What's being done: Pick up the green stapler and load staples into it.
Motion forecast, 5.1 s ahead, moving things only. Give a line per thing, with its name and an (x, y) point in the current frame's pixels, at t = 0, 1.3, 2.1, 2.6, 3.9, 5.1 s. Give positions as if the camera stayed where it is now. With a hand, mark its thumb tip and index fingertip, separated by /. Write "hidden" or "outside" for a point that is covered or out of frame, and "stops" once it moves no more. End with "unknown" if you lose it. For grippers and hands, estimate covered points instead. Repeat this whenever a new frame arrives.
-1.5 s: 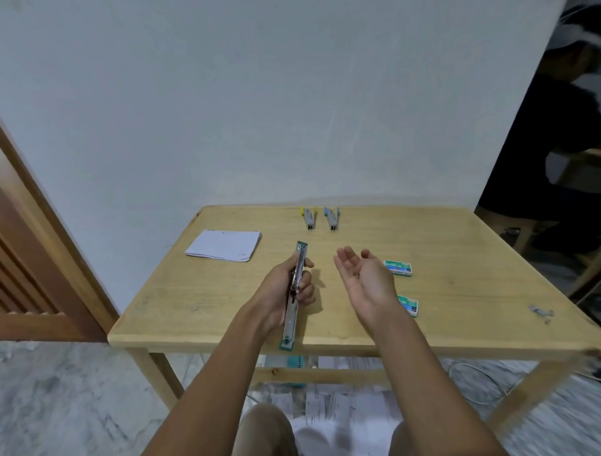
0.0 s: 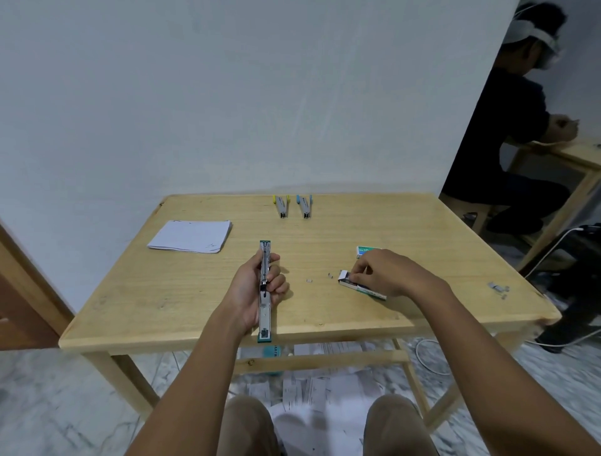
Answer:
small strip of staples: hidden hidden (353, 262) (319, 255) (269, 255) hidden
left hand: (267, 249)/(278, 260) (267, 249)/(279, 260) (267, 249)/(279, 260) (270, 248)/(282, 259) (270, 250)/(276, 271) (276, 257)/(282, 266)
right hand: (351, 274)/(351, 283) (346, 275)/(342, 275) (352, 252)/(348, 252) (322, 247)/(320, 249) (271, 254)/(266, 251) (278, 264)/(273, 265)

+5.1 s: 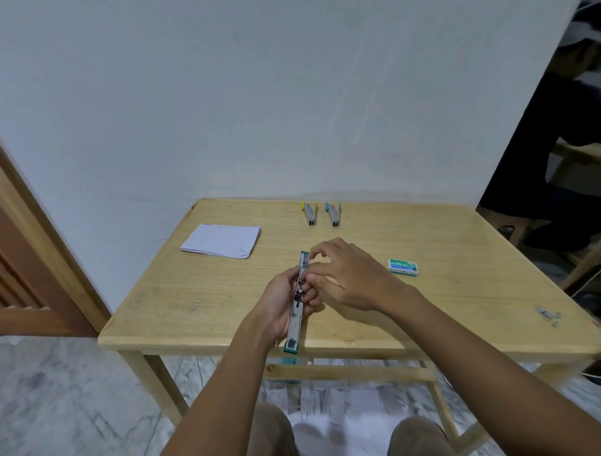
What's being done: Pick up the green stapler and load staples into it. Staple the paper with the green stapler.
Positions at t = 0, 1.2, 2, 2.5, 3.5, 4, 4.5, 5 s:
green stapler: (297, 301) (297, 302) (298, 304) (296, 302) (312, 271) (316, 277) (342, 260) (331, 254)
left hand: (306, 267)/(312, 276) (302, 266)/(313, 277) (300, 264)/(315, 278) (297, 269)/(311, 273) (312, 267)/(335, 270) (324, 268)/(331, 281) (257, 235)/(254, 242) (228, 242)/(191, 241)
right hand: (309, 274)/(303, 274) (302, 272)/(299, 270) (304, 268)/(300, 276) (304, 284)/(303, 281) (316, 241)/(307, 260) (323, 251)/(312, 257) (337, 232)/(324, 250) (315, 223)/(310, 240)

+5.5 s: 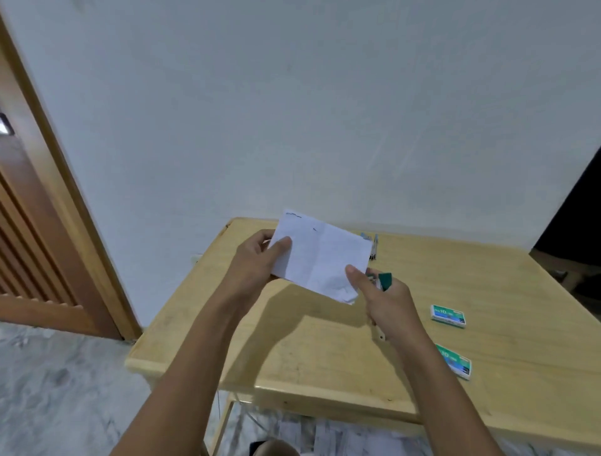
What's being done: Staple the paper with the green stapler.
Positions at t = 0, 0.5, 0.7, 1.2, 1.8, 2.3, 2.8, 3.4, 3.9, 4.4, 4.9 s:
green stapler: (383, 291) (374, 336) (394, 334) (372, 363) (367, 354) (363, 356) (362, 358) (369, 354) (371, 358) (372, 358) (390, 355)
white paper sheets: (321, 256) (360, 288) (362, 286) (362, 283) (369, 287) (340, 289) (340, 295) (362, 302) (363, 304) (349, 300) (290, 278)
left hand: (289, 238)/(293, 239) (342, 284)/(344, 278) (344, 282)/(318, 257) (344, 299)/(351, 312) (352, 312)/(362, 328) (346, 312)/(349, 331) (344, 316)/(355, 328) (353, 327)/(367, 316) (350, 316)/(362, 310) (337, 312)/(348, 309) (282, 279)/(275, 294)
right hand: (352, 266)/(353, 280) (366, 286)/(349, 297) (372, 291)/(369, 300) (368, 325)/(349, 318) (381, 307)/(344, 306) (373, 317)/(341, 314) (373, 314)/(340, 314) (383, 315)/(350, 312) (373, 314)/(350, 315) (380, 312)/(348, 319) (382, 322)/(373, 343)

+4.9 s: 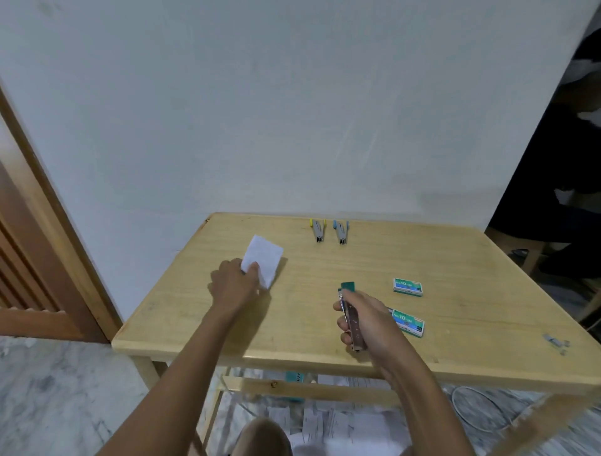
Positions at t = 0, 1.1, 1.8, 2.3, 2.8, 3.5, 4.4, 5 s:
green stapler: (351, 317) (300, 241) (300, 228) stops
white paper sheets: (263, 260) (252, 256) (251, 254) (254, 221) stops
green and blue staple box: (408, 322) (408, 322) (408, 322) (408, 322) (408, 322) (403, 318) (402, 324) (412, 307)
left hand: (256, 262)/(251, 277) (258, 269)/(249, 269) (257, 266)/(249, 265) (260, 230)/(251, 229) (264, 253)/(251, 241) (376, 307)/(371, 300) (388, 323)/(385, 312) (382, 311)/(380, 294)
right hand: (342, 289)/(335, 307) (307, 249)/(304, 242) (298, 249)/(307, 238) (302, 250)/(307, 245) (300, 250)/(299, 248) (402, 323)/(404, 308) (402, 325)/(398, 307) (412, 311)/(413, 297)

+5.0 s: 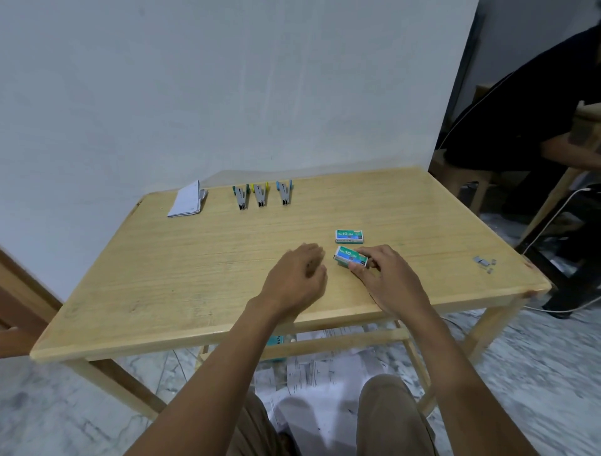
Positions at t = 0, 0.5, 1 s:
green and blue staple box: (351, 257) (347, 231) (341, 265)
green and blue staple box: (349, 236) (349, 236) (338, 275)
left hand: (324, 266)/(323, 249) (314, 280)/(320, 274) (305, 274)/(312, 265)
right hand: (351, 260)/(354, 246) (347, 237)/(349, 226) (344, 271)/(342, 254)

